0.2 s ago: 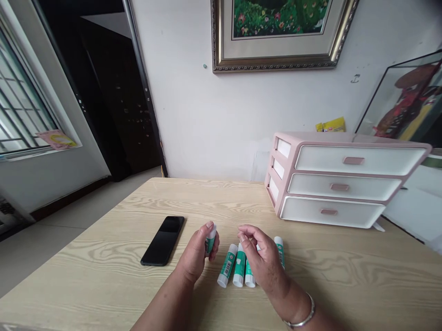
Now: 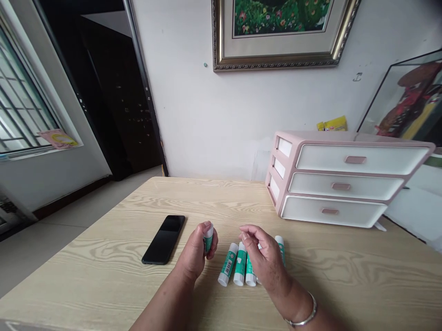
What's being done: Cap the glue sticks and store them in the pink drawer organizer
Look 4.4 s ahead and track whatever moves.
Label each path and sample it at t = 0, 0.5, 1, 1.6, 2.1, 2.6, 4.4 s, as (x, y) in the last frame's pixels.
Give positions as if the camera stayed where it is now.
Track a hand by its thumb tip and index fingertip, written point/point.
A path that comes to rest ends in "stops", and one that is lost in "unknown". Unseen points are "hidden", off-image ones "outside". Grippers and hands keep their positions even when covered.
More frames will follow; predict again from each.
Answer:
green and white glue stick: (208, 240) (207, 241) (206, 241) (207, 238) (217, 239) (223, 258) (224, 258)
white glue stick cap: (209, 229) (208, 231) (207, 229) (208, 227) (220, 234) (228, 242) (227, 242)
left hand: (209, 222)/(212, 244) (209, 223)/(212, 242) (207, 220)/(209, 245) (209, 219)/(211, 244) (220, 236)/(216, 238) stops
right hand: (244, 234)/(239, 230) (244, 234)/(238, 232) (242, 235)/(236, 234) (244, 234)/(238, 232) (265, 219)/(260, 217) (263, 223)/(257, 221) unknown

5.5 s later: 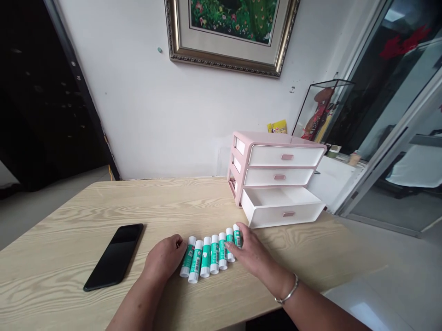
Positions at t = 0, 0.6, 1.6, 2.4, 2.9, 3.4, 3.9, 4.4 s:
bunch of three green and white glue sticks: (230, 245) (229, 240) (230, 239) (238, 228) (267, 190) (260, 197) stops
right hand: (228, 244)/(234, 226) (233, 253)/(227, 231) (234, 255)/(230, 223) (243, 236)/(236, 206) (275, 200)/(261, 185) (265, 206)/(257, 195) unknown

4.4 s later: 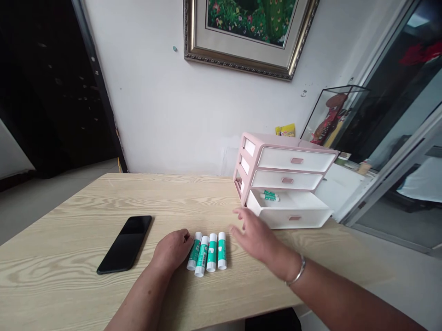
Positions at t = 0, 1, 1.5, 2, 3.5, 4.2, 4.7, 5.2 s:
green and white glue stick: (194, 251) (194, 251) (194, 251) (194, 251) (224, 214) (270, 201) hidden hidden
pair of green and white glue sticks: (217, 251) (224, 237) (269, 196) (268, 199) (269, 200) hidden hidden hidden
green and white glue stick: (202, 256) (202, 256) (202, 256) (202, 256) (223, 214) (269, 201) hidden hidden
right hand: (230, 230)/(229, 214) (237, 240)/(226, 232) (277, 202)/(266, 193) (272, 199)/(268, 196) (237, 223)/(226, 209) (270, 203)/(271, 200) (278, 201)/(281, 192) (273, 221)/(295, 214)

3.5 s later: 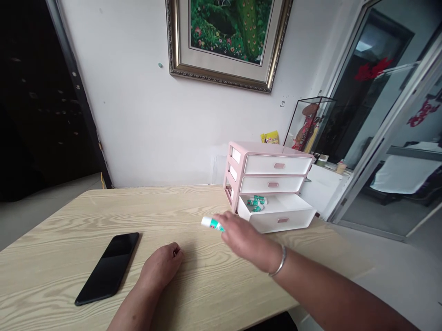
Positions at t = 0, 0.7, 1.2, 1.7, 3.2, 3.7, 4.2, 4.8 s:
green and white glue stick: (215, 223) (259, 205) hidden hidden hidden hidden hidden hidden
white drawer with pink handle: (282, 220) (282, 220) (282, 220) (281, 221) (269, 204) stops
green and white glue stick: (213, 223) (258, 206) hidden hidden hidden hidden hidden hidden
left hand: (180, 251)/(178, 261) (179, 251)/(178, 260) (180, 252)/(178, 261) (180, 252)/(178, 261) (182, 247)/(180, 257) (173, 243)/(169, 210) (171, 248)/(169, 214) (160, 264)/(150, 218)
right hand: (227, 231)/(216, 218) (259, 208)/(259, 204) (266, 205)/(268, 196) (263, 225)/(283, 216) (240, 217)/(251, 204) (213, 229)/(210, 201) (219, 232)/(216, 207) (228, 232)/(226, 206)

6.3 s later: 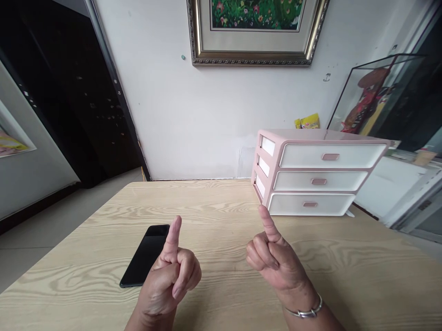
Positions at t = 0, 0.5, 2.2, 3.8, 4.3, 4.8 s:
white drawer with pink handle: (310, 204) (310, 204) hidden (343, 243) stops
bunch of green and white glue sticks: hidden hidden (292, 200) hidden (297, 218) (298, 213)
left hand: (187, 265)/(178, 218) (186, 257)/(182, 219) (207, 254)/(212, 256) stops

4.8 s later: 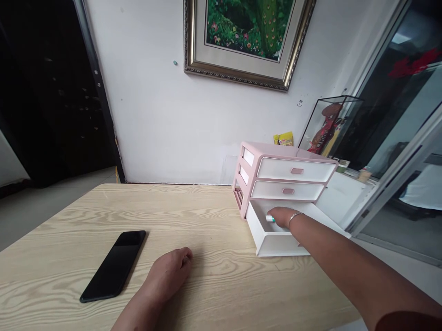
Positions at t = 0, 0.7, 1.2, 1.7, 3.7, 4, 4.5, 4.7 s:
bunch of green and white glue sticks: (271, 219) (279, 202) (191, 259) (188, 250) (190, 255) stops
small bunch of green and white glue sticks: hidden (291, 232) (291, 232) (291, 232) hidden hidden (275, 228) (276, 228)
left hand: (186, 260)/(191, 262) (187, 256)/(190, 255) (182, 237)/(189, 239) (178, 249)/(181, 237) (191, 255)/(196, 243) stops
right hand: (280, 226)/(272, 224) (274, 205)/(273, 199) (184, 247)/(193, 239) (189, 247)/(191, 231) unknown

